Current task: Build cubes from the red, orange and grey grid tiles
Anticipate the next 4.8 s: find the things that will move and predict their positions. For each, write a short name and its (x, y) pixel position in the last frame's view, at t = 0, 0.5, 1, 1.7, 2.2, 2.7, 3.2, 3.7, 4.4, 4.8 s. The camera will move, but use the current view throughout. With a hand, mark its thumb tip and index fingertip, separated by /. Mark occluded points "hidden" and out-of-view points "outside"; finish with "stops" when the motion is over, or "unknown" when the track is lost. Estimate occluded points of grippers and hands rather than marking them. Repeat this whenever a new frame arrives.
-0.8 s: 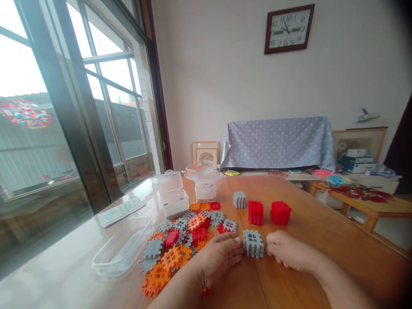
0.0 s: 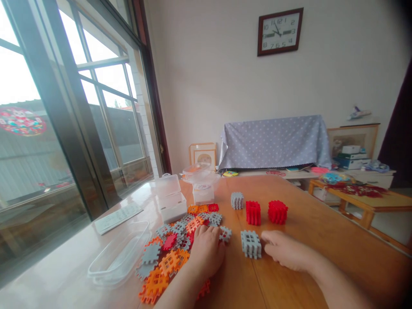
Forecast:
grey grid tile: (225, 233) (228, 236) (221, 232) (240, 248) (238, 250) (235, 234) (246, 245) (248, 239) (251, 235) (251, 235)
left hand: (222, 246)/(225, 240) (227, 246)/(225, 240) (213, 239)/(219, 229) (234, 235)/(229, 221) (236, 233)/(227, 223) (233, 236)/(233, 233) (237, 240)/(233, 230) (230, 231)/(235, 234) (231, 227)/(240, 235) (231, 228)/(242, 235)
right hand: (268, 250)/(267, 251) (260, 249)/(262, 251) (266, 241)/(264, 242) (248, 240)/(241, 233) (247, 246)/(244, 235) (251, 243)/(245, 225) (256, 259)/(239, 232) (256, 243)/(250, 221) (265, 241)/(261, 235) (263, 240)/(260, 237)

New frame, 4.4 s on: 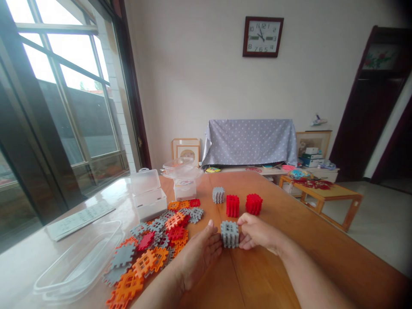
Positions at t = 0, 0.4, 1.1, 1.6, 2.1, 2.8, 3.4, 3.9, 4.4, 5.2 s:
grey grid tile: (195, 215) (195, 215) (195, 215) (195, 215) (195, 215) (195, 215) (201, 221) (200, 226) (201, 227) (227, 232)
left hand: (211, 221)/(219, 228) (211, 222)/(221, 228) (210, 221)/(219, 229) (210, 222)/(218, 229) (210, 221)/(217, 228) (200, 223)/(200, 212) (201, 229)/(201, 220) (203, 233)/(198, 231) (200, 235)/(201, 223) (220, 249)/(218, 212)
right hand: (242, 231)/(238, 226) (240, 231)/(237, 228) (243, 233)/(231, 217) (242, 232)/(231, 218) (247, 231)/(243, 231) (246, 233)/(246, 236) (245, 233)/(242, 235) (244, 233)/(241, 235) (243, 228)/(243, 229) (235, 241)/(221, 219)

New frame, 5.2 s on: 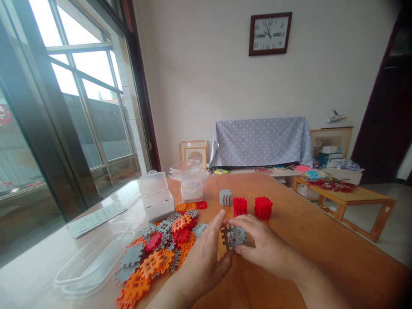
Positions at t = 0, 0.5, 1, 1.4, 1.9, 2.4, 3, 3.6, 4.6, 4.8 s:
grey grid tile: (200, 230) (200, 230) (200, 230) (200, 230) (200, 230) (206, 231) (230, 230) (224, 229) (237, 229) (237, 231)
left hand: (226, 254)/(222, 215) (225, 250)/(224, 224) (226, 252)/(225, 225) (227, 253)/(226, 224) (198, 236)/(203, 225) (205, 239)/(206, 226) (224, 246)/(223, 217) (216, 226)/(216, 228) (206, 220)/(203, 217) (201, 224)/(201, 219)
right hand: (241, 247)/(226, 223) (244, 240)/(239, 217) (246, 244)/(238, 221) (246, 244)/(238, 219) (245, 221)/(243, 211) (244, 222)/(241, 213) (238, 229)/(231, 217) (237, 235)/(236, 223) (242, 238)/(236, 215) (243, 232)/(238, 211)

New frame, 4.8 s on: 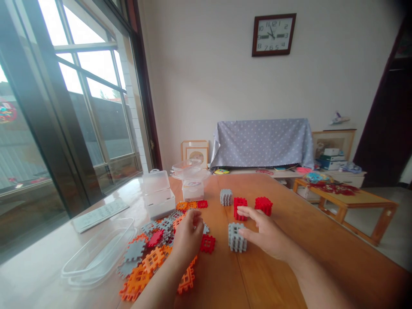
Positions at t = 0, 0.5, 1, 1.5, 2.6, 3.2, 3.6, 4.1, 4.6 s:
grey grid tile: (205, 229) (205, 228) (204, 229) (204, 217) (220, 196) (224, 190) stops
left hand: (202, 222)/(203, 217) (197, 239)/(203, 232) (199, 234)/(201, 238) (200, 217)/(200, 225) (201, 215)/(201, 217) (199, 214)/(198, 217) (200, 214)/(199, 218) (201, 214)/(199, 219) (202, 217)/(201, 221)
right hand: (243, 231)/(239, 210) (245, 221)/(242, 206) (250, 212)/(247, 206) (248, 212)/(245, 205) (223, 206)/(219, 194) (224, 190)/(225, 187) (225, 190)/(226, 187) (228, 190)/(229, 187) (234, 186)/(234, 181)

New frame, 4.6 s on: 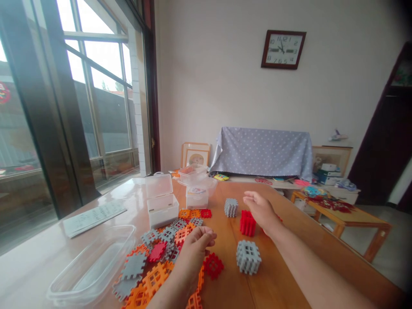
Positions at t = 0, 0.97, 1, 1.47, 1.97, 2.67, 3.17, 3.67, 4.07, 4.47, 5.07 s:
grey grid tile: (196, 222) (196, 222) (196, 222) (196, 222) (196, 222) (196, 222) (202, 220) (202, 211) (218, 217) (234, 227) (244, 228)
left hand: (216, 233)/(213, 236) (196, 252)/(197, 242) (195, 253)/(199, 244) (206, 231)/(203, 225) (198, 235)/(197, 220) (202, 232)/(203, 229) (209, 227)/(206, 221) (212, 218)/(213, 221) (231, 226)/(224, 225) (238, 230)/(239, 231) (247, 238)/(241, 239)
right hand: (247, 199)/(245, 193) (262, 225)/(259, 231) (262, 225)/(259, 231) (263, 225)/(260, 230) (263, 225)/(259, 228) (273, 220)/(267, 230) unknown

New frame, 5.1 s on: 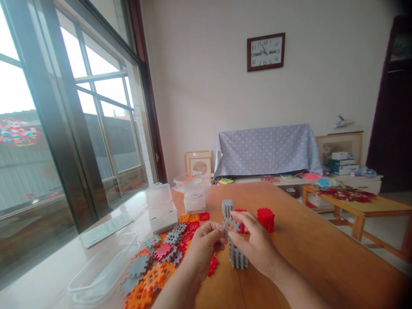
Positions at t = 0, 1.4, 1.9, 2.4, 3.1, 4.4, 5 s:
grey grid tile: (230, 225) (239, 242) (239, 242) (239, 242) (239, 242) (239, 242) hidden
red grid tile: (213, 264) (213, 264) (213, 264) (213, 264) (213, 264) (212, 227) (224, 227)
left hand: (225, 231)/(222, 233) (222, 247)/(223, 242) (226, 284)/(239, 291) (232, 291)/(243, 293) (191, 243)/(193, 242) (207, 229)/(205, 222) (222, 234)/(215, 230)
right hand: (234, 234)/(231, 215) (247, 238)/(243, 231) (262, 264)/(263, 265) (260, 261)/(262, 264) (257, 238)/(262, 244) (251, 221)/(251, 224) (232, 231)/(231, 226)

